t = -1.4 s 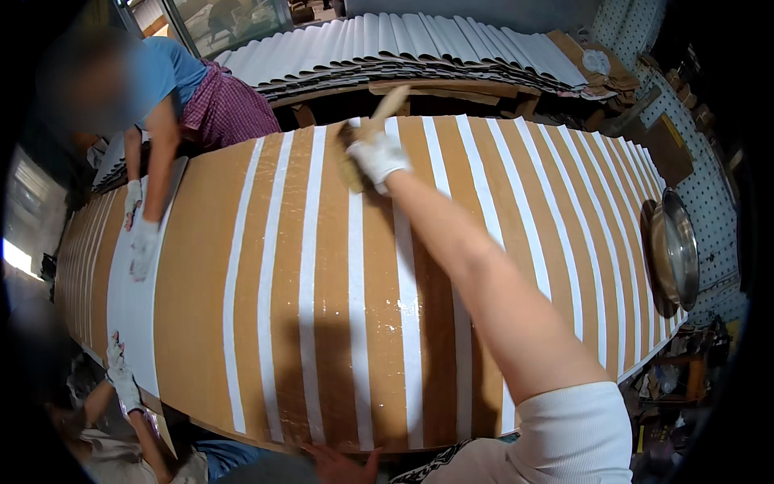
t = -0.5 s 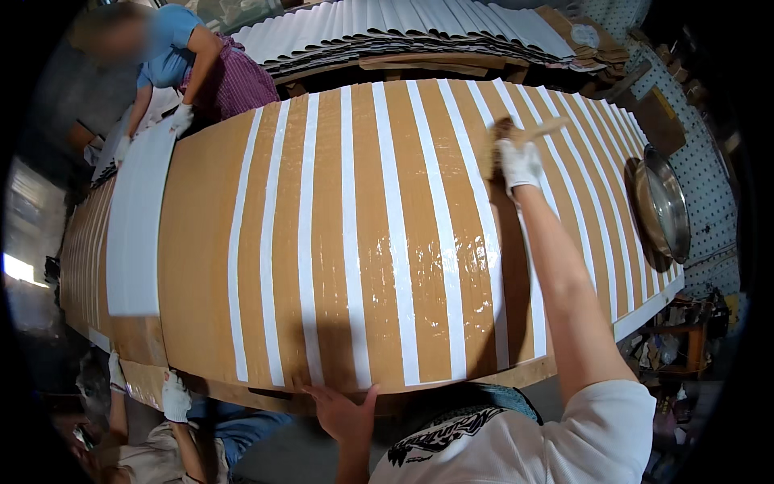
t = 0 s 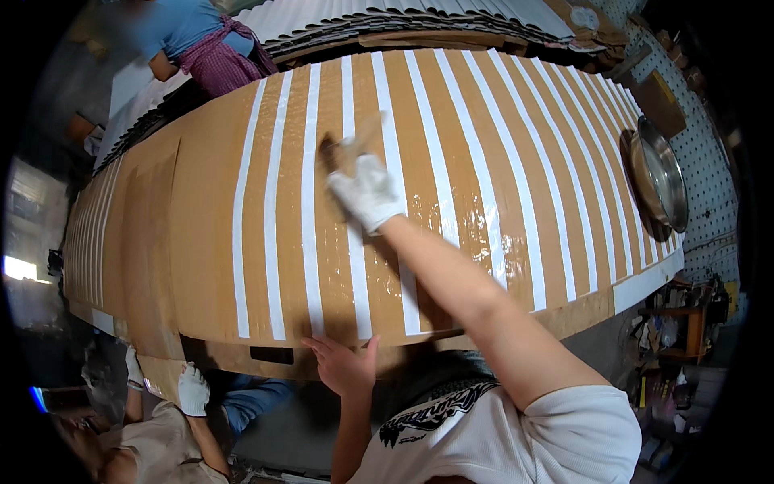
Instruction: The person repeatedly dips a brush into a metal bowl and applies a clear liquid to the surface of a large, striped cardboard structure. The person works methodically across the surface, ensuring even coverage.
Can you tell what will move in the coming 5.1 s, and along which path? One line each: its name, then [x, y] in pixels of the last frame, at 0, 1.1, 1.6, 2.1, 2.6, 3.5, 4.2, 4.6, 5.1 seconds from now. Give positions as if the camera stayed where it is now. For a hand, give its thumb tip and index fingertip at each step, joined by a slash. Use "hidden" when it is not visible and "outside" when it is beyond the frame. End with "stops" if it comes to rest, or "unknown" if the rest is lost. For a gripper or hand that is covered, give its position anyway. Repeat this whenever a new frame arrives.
wide wooden brush: [343, 155] [421, 235] [523, 256] [535, 250] [622, 236] [660, 176] [555, 185] [496, 128] [461, 58]
left hand: [374, 339]/[312, 336] [348, 353]/[317, 331] [344, 353]/[313, 333] [337, 354]/[297, 335] [529, 290]/[526, 260] [550, 331]/[550, 309] [490, 343]/[506, 317] [496, 347]/[502, 331] [498, 353]/[503, 336]
right hand: [348, 175]/[362, 158] [404, 256]/[416, 258] [503, 271]/[519, 265] [529, 263]/[536, 256] [626, 240]/[624, 241] [666, 179]/[664, 180] [571, 190]/[567, 185] [504, 134]/[514, 124] [465, 70]/[470, 58]

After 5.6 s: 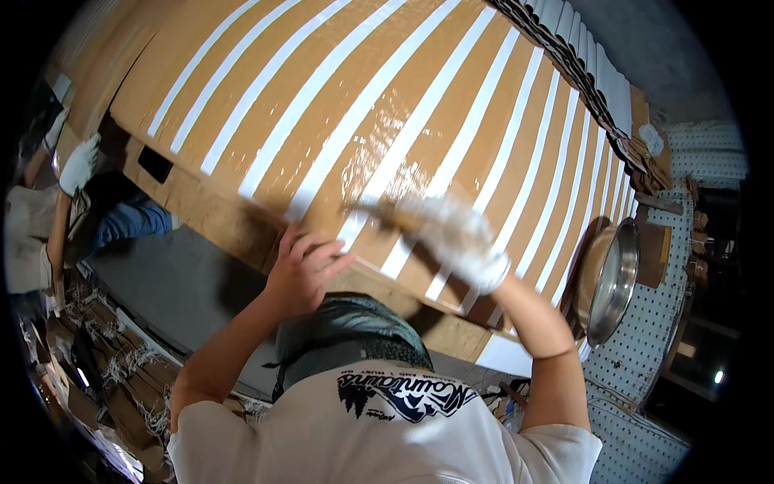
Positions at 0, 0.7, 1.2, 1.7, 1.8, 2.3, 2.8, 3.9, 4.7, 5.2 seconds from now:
wide wooden brush: [389, 215] [467, 197] [399, 289] [434, 246] [465, 202] [533, 47] [502, 130] [448, 306] [547, 61] [508, 18]
left hand: [319, 284]/[351, 257] [318, 279]/[357, 253] [312, 277]/[352, 254] [326, 280]/[363, 266] [325, 282]/[361, 266] [330, 292]/[343, 266] [313, 297]/[345, 278] [326, 279]/[368, 259] [302, 285]/[331, 282] [314, 284]/[347, 281]
right hand: [417, 229]/[398, 213] [477, 212]/[475, 189] [425, 290]/[415, 268] [454, 274]/[461, 256] [474, 222]/[488, 208] [537, 58]/[548, 55] [509, 130]/[505, 118] [458, 308]/[454, 292] [549, 75]/[564, 72] [511, 31]/[524, 24]

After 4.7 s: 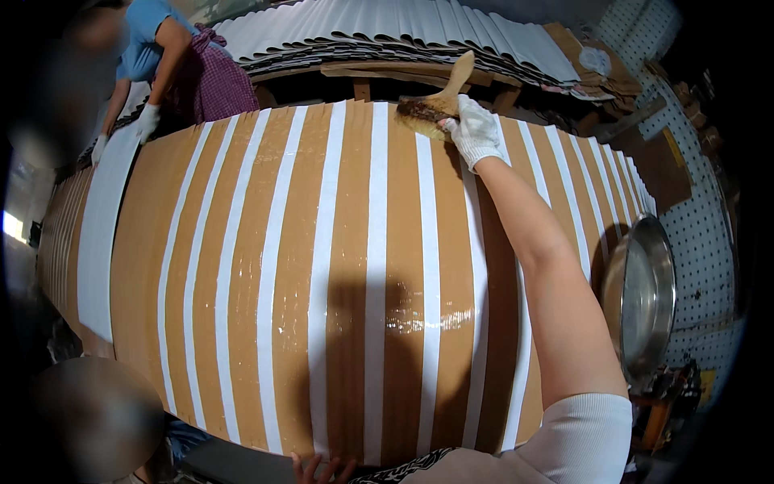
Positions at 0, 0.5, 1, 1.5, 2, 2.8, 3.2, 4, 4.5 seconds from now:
wide wooden brush: [433, 108] [356, 99] [338, 87] [260, 139] [519, 130] [392, 102] [245, 166] [296, 167] [500, 229]
left hand: [328, 465]/[349, 459] [334, 466]/[356, 459] [341, 463]/[358, 454] [334, 454]/[348, 445] [334, 452]/[347, 442] [342, 459]/[353, 447] [350, 471]/[359, 457] [353, 462]/[359, 450] [350, 459]/[358, 452]
right hand: [445, 123]/[459, 103] [369, 113]/[378, 89] [350, 94]/[361, 77] [255, 136]/[275, 130] [507, 123]/[519, 129] [404, 111]/[411, 96] [244, 160]/[264, 148] [292, 168]/[315, 156] [502, 221]/[508, 210]

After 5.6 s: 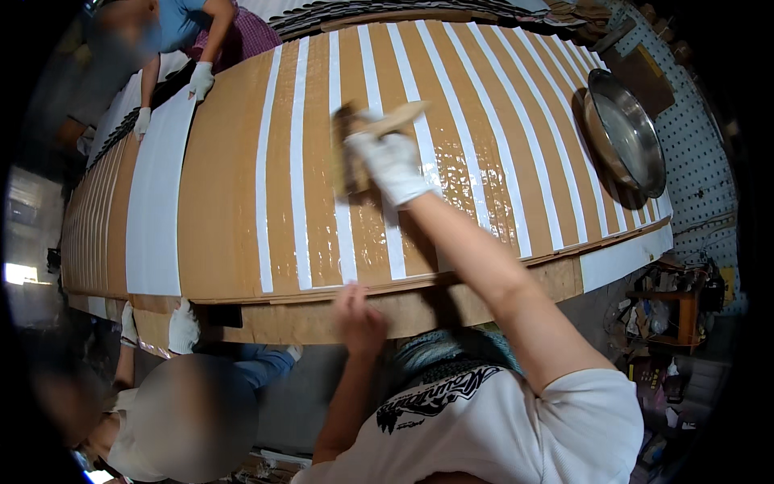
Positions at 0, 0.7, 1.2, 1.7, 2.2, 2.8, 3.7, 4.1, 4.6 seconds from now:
wide wooden brush: [360, 140] [434, 185] [516, 215] [488, 203] [593, 166] [478, 265] [645, 171] [636, 147] [661, 154]
left hand: [367, 308]/[362, 284] [342, 316]/[334, 289] [339, 315]/[330, 287] [419, 295]/[418, 267] [420, 296]/[408, 270] [396, 301]/[380, 276] [551, 181]/[540, 168] [556, 104]/[546, 106] [584, 121]/[577, 130]
right hand: [355, 139]/[362, 125] [438, 184]/[433, 183] [518, 209]/[520, 190] [498, 203]/[494, 185] [589, 171]/[586, 150] [495, 263]/[472, 258] [660, 170]/[649, 161] [649, 143]/[637, 135] [673, 152]/[661, 143]

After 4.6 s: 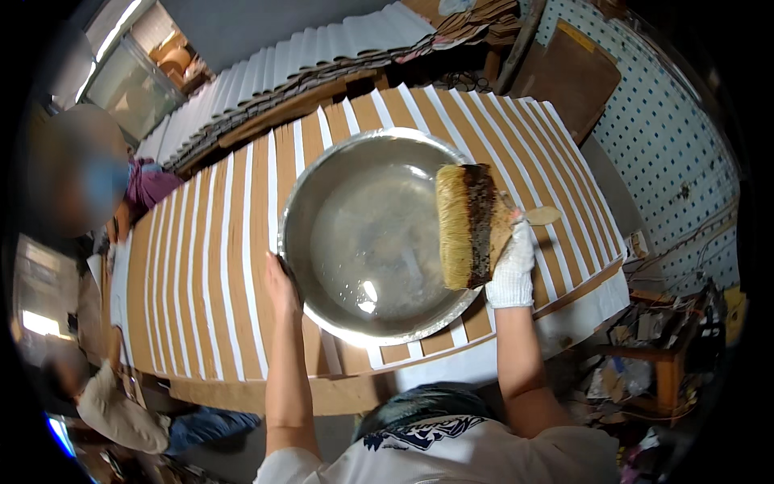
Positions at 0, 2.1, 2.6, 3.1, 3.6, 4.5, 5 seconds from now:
wide wooden brush: [484, 225] [217, 282] [224, 165] [203, 256] [206, 325] [251, 345] [254, 307]
metal bowl: [380, 237] [404, 225] stops
left hand: [267, 252]/[289, 254] [240, 393]/[241, 379] [251, 407]/[248, 395] [247, 407]/[249, 392] [240, 397]/[238, 380] [237, 399]/[235, 380] [254, 399]/[256, 378]
right hand: [519, 209]/[494, 197] [220, 283]/[217, 265] [226, 172]/[229, 154] [208, 256]/[199, 248] [209, 340]/[208, 331] [258, 347]/[250, 340] [258, 316]/[268, 301]

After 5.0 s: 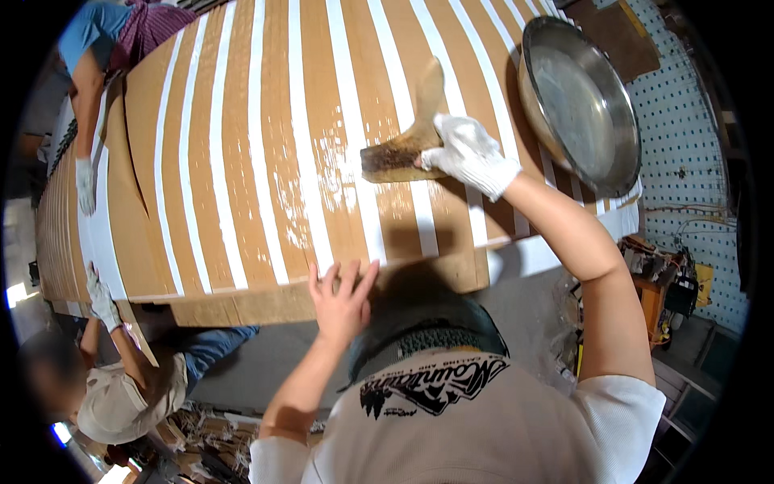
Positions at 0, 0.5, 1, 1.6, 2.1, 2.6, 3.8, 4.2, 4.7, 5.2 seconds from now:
wide wooden brush: [408, 149] outside [351, 12] [465, 218] [472, 210] [420, 102] outside outside [284, 94] [323, 187]
left hand: [359, 299]/[377, 264] [370, 307]/[376, 285] [364, 300]/[376, 281] [356, 293]/[375, 260] [356, 298]/[376, 263] [327, 300]/[339, 263] [332, 321]/[345, 302] [342, 307]/[350, 287] [351, 300]/[352, 278] [340, 292]/[347, 262]
right hand: [422, 161]/[437, 141] outside [365, 12]/[361, 9] [469, 212]/[454, 210] [473, 218]/[460, 209] [439, 118]/[453, 99] outside outside [312, 83]/[294, 74] [351, 179]/[329, 166]

